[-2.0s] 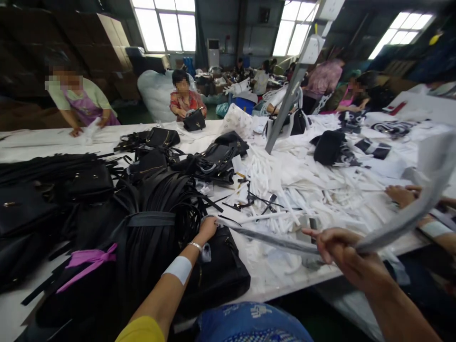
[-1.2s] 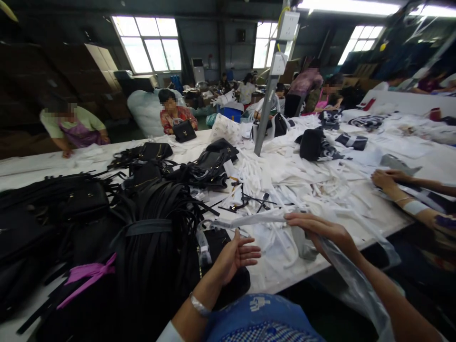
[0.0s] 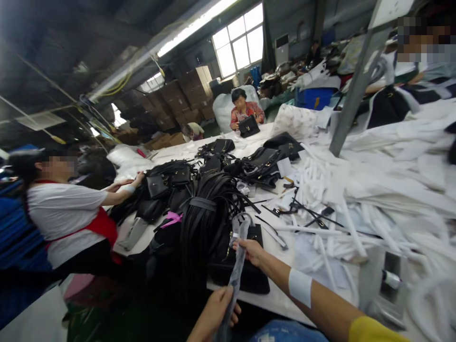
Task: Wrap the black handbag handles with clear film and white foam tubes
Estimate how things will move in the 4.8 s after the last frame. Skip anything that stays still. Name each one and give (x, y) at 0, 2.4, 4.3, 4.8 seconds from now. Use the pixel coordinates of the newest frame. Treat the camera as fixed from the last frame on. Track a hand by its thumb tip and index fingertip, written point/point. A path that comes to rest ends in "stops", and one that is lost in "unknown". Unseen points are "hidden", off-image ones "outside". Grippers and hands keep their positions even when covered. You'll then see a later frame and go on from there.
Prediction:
bag strap in clear film sleeve: (237, 268) (229, 237) (234, 262) (251, 262)
left hand: (234, 283)/(238, 296) (224, 251)/(234, 256) unknown
right hand: (238, 239)/(235, 242) (241, 213)/(234, 219) (239, 214)/(239, 216) (259, 211)/(256, 215)

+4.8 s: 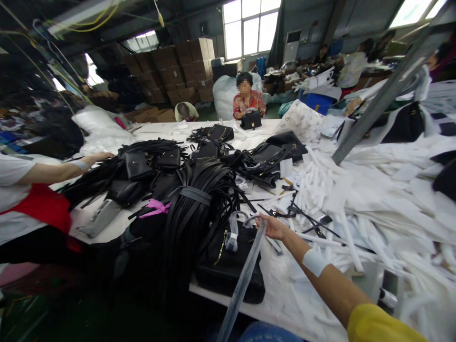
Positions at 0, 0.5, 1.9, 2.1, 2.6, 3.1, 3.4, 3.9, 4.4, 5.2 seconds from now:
bag strap in clear film sleeve: (247, 269) (221, 253) (235, 241) (239, 240) (236, 239) (237, 237) (235, 239) (246, 240) (265, 271) (286, 318)
right hand: (260, 213)/(257, 216) (248, 288)/(242, 283) (248, 292)/(247, 294) (249, 287)/(252, 292) (261, 274)/(258, 273) (261, 269)/(255, 265) (266, 264)/(265, 279) (261, 289)/(264, 298) outside outside

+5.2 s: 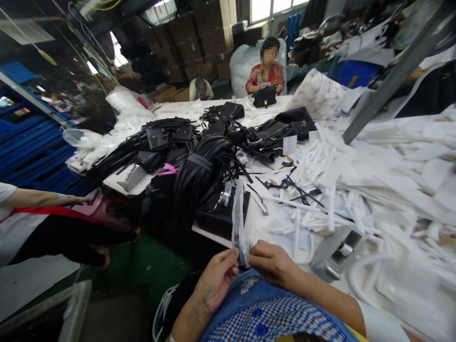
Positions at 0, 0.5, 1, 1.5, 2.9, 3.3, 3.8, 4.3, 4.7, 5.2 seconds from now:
bag strap in clear film sleeve: (239, 226) (245, 228) (249, 226) (248, 219) (246, 202) (240, 198) (241, 198) (240, 195) stops
left hand: (238, 250)/(241, 259) (251, 263)/(255, 254) (253, 255)/(257, 251) (249, 234)/(253, 235) (245, 215)/(247, 213) (237, 204)/(240, 210) (237, 206)/(241, 206) (228, 198)/(229, 191) (220, 201)/(220, 197) (234, 197)/(236, 201)
right hand: (253, 266)/(245, 268) (257, 259)/(256, 266) (259, 249)/(258, 260) (260, 242)/(258, 245) (248, 209)/(247, 217) (241, 211)/(243, 215) (241, 204)/(240, 213) (238, 199)/(238, 207) (234, 201)/(234, 209) (235, 201)/(233, 205)

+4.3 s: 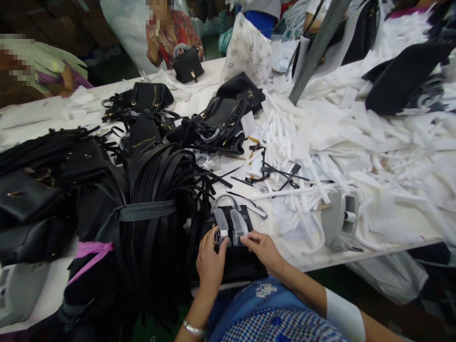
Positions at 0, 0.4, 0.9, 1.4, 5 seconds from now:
left hand: (226, 242)/(221, 229) (218, 254)/(212, 241) (238, 242)/(238, 239) (242, 242)/(238, 237) (245, 242)/(242, 235)
right hand: (243, 238)/(246, 248) (238, 243)/(244, 253) (241, 246)/(240, 251) (246, 250)/(242, 249) (253, 243)/(250, 247)

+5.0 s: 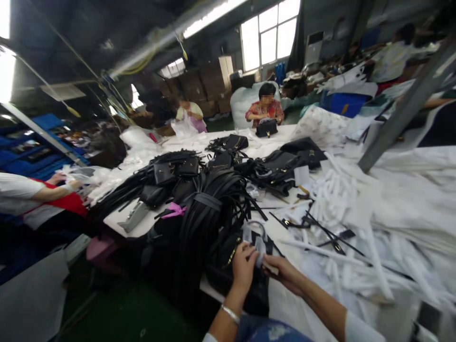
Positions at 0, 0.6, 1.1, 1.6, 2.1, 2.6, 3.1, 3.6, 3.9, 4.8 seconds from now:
small white foam strip: hidden (253, 257) (256, 259) (261, 262) (259, 264) (258, 264) (260, 265) (259, 262) (258, 264) (261, 265)
left hand: (257, 255)/(258, 250) (264, 257)/(251, 248) (263, 259)/(256, 253) (261, 258)/(259, 259) (261, 262)/(258, 261) (259, 263)/(258, 261) (256, 265)/(258, 261) (257, 263)/(258, 258) (258, 265)/(257, 261) (257, 273)/(257, 254)
right hand: (264, 258)/(261, 264) (268, 259)/(269, 272) (270, 268)/(269, 273) (266, 263)/(268, 270) (267, 264)/(267, 273) (264, 261)/(266, 273) (262, 265)/(260, 272) stops

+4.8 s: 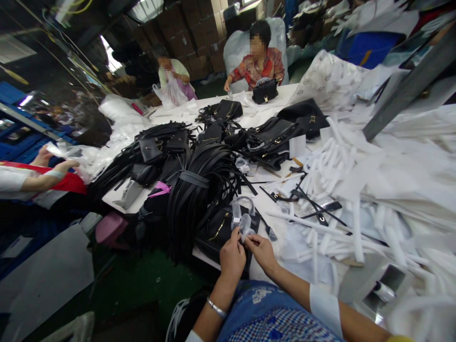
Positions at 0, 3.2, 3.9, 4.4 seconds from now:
left hand: (238, 244)/(240, 227) (242, 237)/(241, 237) stops
right hand: (245, 238)/(244, 242) outside (317, 311)/(312, 310) (243, 238)/(245, 245)

